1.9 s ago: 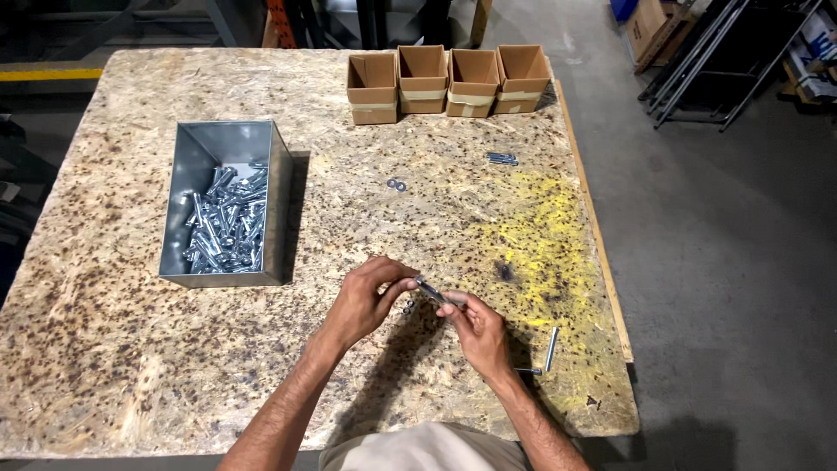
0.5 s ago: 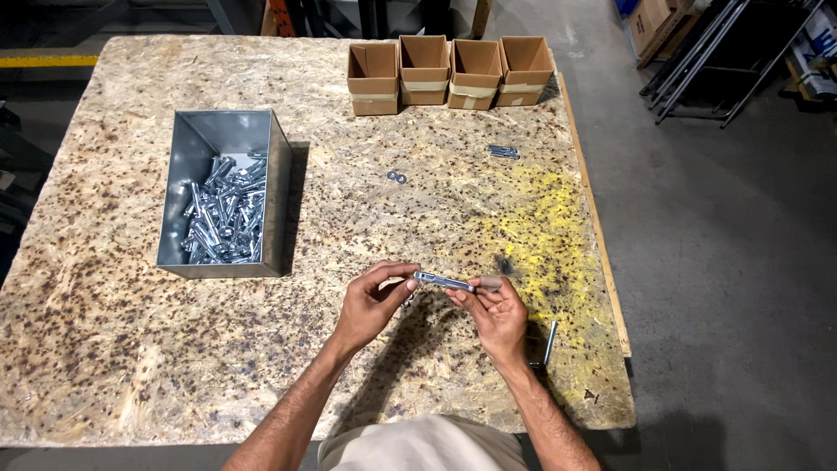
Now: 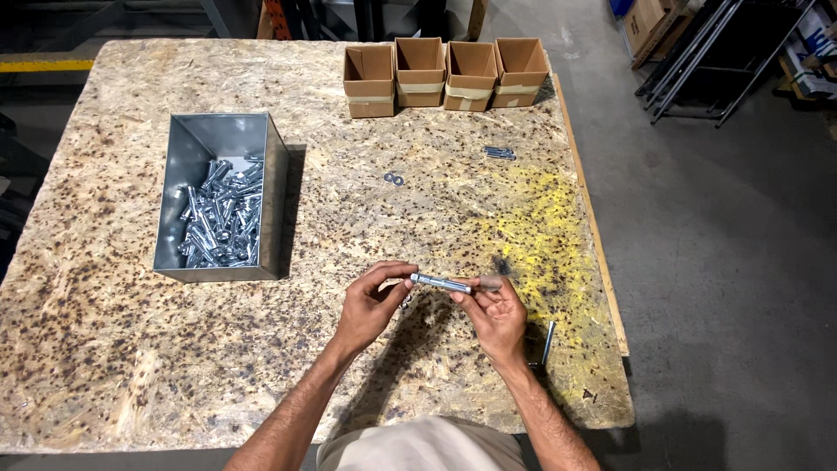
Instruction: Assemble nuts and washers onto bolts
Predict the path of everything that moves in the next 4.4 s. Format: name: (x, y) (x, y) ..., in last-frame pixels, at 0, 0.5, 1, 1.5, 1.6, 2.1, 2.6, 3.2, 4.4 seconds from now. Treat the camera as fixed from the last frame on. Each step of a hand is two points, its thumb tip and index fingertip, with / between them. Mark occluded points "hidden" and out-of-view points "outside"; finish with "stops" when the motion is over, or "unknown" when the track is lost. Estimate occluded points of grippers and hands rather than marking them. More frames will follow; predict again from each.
steel anchor bolt: (441, 283) (441, 284) (439, 284) (224, 224) (202, 215) hidden hidden hidden hidden
left hand: (408, 282)/(414, 266) (409, 283)/(414, 273) (411, 289)/(410, 267) (244, 221)/(230, 211) (224, 225)/(216, 216) (231, 243)/(236, 217) (361, 263)/(372, 250) (442, 320)/(453, 315) (441, 307)/(452, 303)
right hand: (459, 296)/(473, 284) (462, 294)/(474, 283) (456, 296)/(462, 285) (438, 307)/(436, 293) (439, 307)/(437, 294) (436, 332)/(431, 323) (464, 301)/(452, 303) (475, 278)/(469, 268) (497, 177)/(500, 163)

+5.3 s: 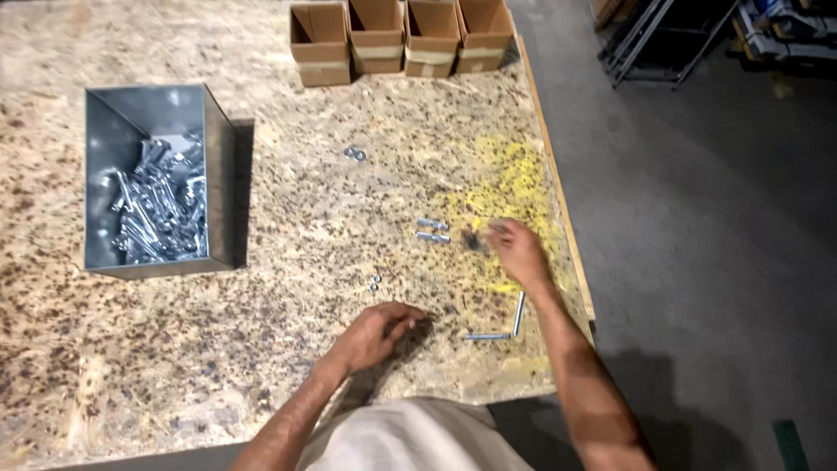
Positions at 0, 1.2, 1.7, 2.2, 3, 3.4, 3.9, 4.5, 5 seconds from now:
steel anchor bolt: (519, 313) (422, 284) (434, 286) (461, 278) (457, 276) (454, 276) (439, 279) (433, 280) (429, 283)
slotted metal sleeve: (433, 238) (433, 238) (433, 238) (431, 233) (350, 247) (374, 270) (393, 280) (397, 283) (388, 282)
left hand: (414, 325)/(422, 321) (411, 302)/(407, 284) (411, 279)/(419, 281) (414, 249)/(425, 232) (343, 260)/(343, 252) (367, 283)/(368, 273) (387, 291)/(385, 275) (391, 293)/(392, 278) (387, 290)/(386, 273)
right hand: (480, 239)/(490, 229) (444, 287)/(440, 273) (443, 303)/(442, 286) (473, 292)/(471, 280) (473, 284)/(467, 280) (471, 285)/(464, 281) (462, 285)/(457, 278) (456, 284)/(449, 277) (456, 287)/(450, 280)

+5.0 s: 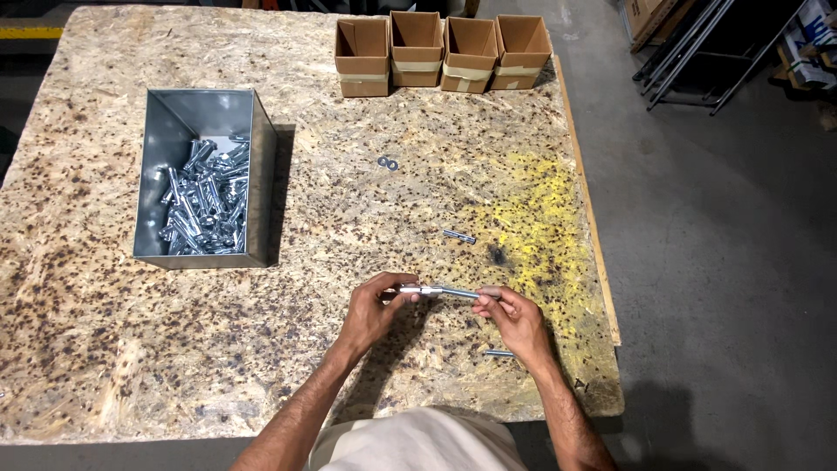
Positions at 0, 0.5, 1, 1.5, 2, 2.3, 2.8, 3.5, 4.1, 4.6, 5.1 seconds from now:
steel anchor bolt: (456, 293) (452, 295) (449, 298) (447, 302) (448, 289) (446, 288) (447, 290) (449, 284) (457, 285) (455, 282) (450, 265)
slotted metal sleeve: (416, 289) (421, 290) (426, 294) (435, 301) (408, 277) (413, 277) (440, 285) (445, 281) (454, 283) (452, 280) (449, 264)
flat steel washer: (392, 165) (392, 165) (392, 165) (392, 165) (392, 165) (392, 165) (392, 165) (392, 165) (392, 165) (407, 197) (425, 236)
left hand: (415, 296)/(415, 280) (419, 297)/(418, 280) (424, 301)/(426, 286) (422, 309)/(428, 298) (416, 286)/(402, 272) (426, 288)/(414, 269) (447, 293)/(443, 256) (415, 292)/(414, 253) (377, 209)/(386, 199) (383, 173)/(389, 166) (419, 232)/(426, 233)
right hand: (483, 299)/(478, 291) (479, 300)/(472, 293) (474, 302)/(467, 295) (468, 308)/(462, 297) (476, 300)/(471, 291) (472, 300)/(468, 290) (455, 312)/(453, 293) (464, 296)/(460, 285) (470, 299)/(465, 285) (467, 294)/(464, 283) (463, 284)/(461, 274)

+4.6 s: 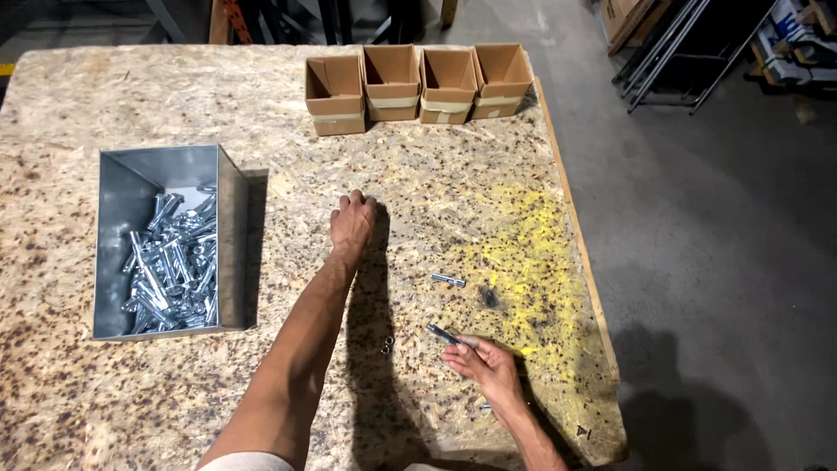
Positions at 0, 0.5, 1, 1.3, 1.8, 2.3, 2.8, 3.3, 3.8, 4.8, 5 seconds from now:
steel anchor bolt: (446, 336) (440, 321) (448, 332) (448, 331) (460, 321) (448, 320) (440, 339) (435, 351) stops
slotted metal sleeve: (443, 335) (439, 320) (446, 331) (448, 331) (460, 321) (448, 320) (440, 339) stops
flat steel washer: (391, 254) (412, 295) (434, 330) (439, 334) (453, 314) (439, 312) (429, 338) (425, 348) stops
small hex nut: (390, 340) (390, 340) (390, 340) (390, 340) (390, 340) (403, 341) (420, 343) (417, 353) stops
left hand: (364, 216)/(370, 206) (405, 289)/(413, 288) (429, 335)/(431, 325) (438, 349)/(434, 311) (374, 272)/(378, 271) (385, 342)/(386, 346) (419, 351)/(419, 336) (418, 362)/(420, 345) (416, 357)/(417, 341) (412, 360)/(420, 346) (412, 363)/(413, 348)
right hand: (460, 351)/(456, 336) (455, 343)/(452, 329) (460, 357)/(458, 334) (456, 353)/(455, 332) (468, 342)/(466, 323) (459, 339)/(457, 319) (457, 359)/(454, 337) stops

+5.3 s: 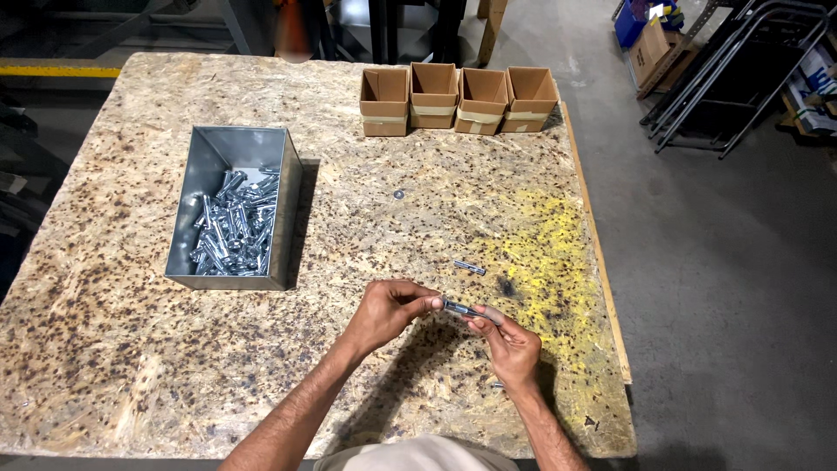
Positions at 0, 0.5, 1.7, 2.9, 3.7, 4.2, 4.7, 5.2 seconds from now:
steel anchor bolt: (459, 309) (456, 310) (463, 308) (453, 308) (452, 312) (458, 312) (457, 312) (294, 243)
slotted metal sleeve: (460, 309) (458, 311) (464, 308) (454, 309) (455, 312) (460, 312) (460, 312) (299, 243)
left hand: (438, 304)/(439, 301) (430, 307)/(443, 308) (435, 302)/(440, 296) (429, 302)/(432, 300) (434, 320)/(439, 302) (432, 315)/(436, 295) (431, 318)/(437, 296) (320, 250)/(311, 239)

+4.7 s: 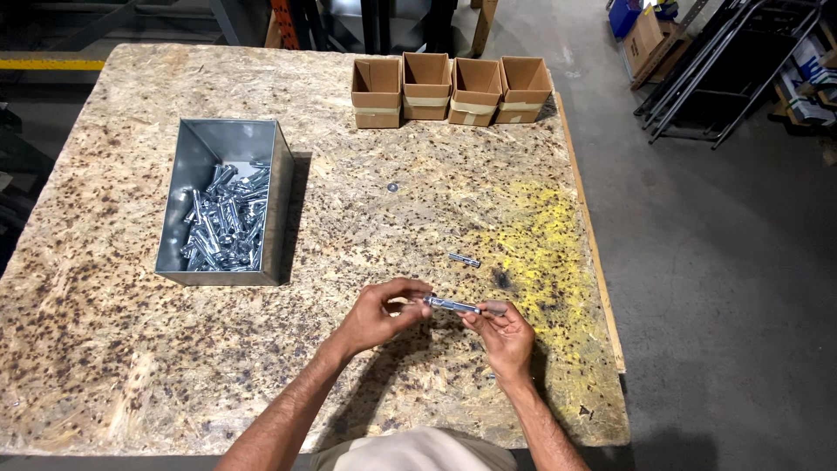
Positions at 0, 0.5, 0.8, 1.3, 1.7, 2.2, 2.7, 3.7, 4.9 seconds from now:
steel anchor bolt: (451, 305) (285, 238) (216, 239) hidden hidden hidden hidden hidden hidden
steel anchor bolt: hidden (504, 375) (504, 375) (504, 375) (504, 375) (512, 375) (497, 356) (489, 304) (470, 287)
slotted metal sleeve: (454, 305) (291, 238) hidden hidden hidden hidden hidden hidden hidden
slotted metal sleeve: (464, 260) (464, 260) (464, 260) (464, 260) (464, 260) (464, 260) (464, 260) (469, 270) (471, 285)
left hand: (426, 311)/(431, 289) (312, 244)/(303, 234) (233, 238)/(219, 229) (239, 245)/(231, 229) (286, 246)/(293, 241) (387, 324)/(395, 296) (390, 332)/(397, 300) (472, 286)/(467, 282) (465, 287)/(471, 264)
right hand: (470, 316)/(480, 306) (472, 317)/(476, 294) (493, 314)/(496, 293) (550, 319)/(552, 299) (537, 340)/(533, 321) (515, 390)/(512, 370) (503, 365)/(500, 356) (489, 327)/(486, 318) (466, 317)/(474, 299)

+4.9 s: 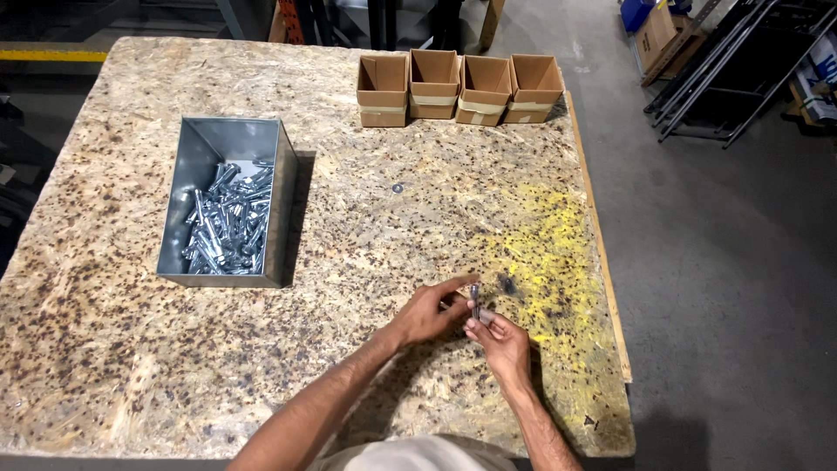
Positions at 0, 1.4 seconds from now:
steel anchor bolt: (476, 306) (464, 287)
slotted metal sleeve: (476, 300) (463, 283)
flat steel washer: (398, 187) (412, 220)
left hand: (469, 300)/(476, 274) (415, 225)/(410, 222)
right hand: (470, 327)/(478, 308) (466, 310)/(467, 298)

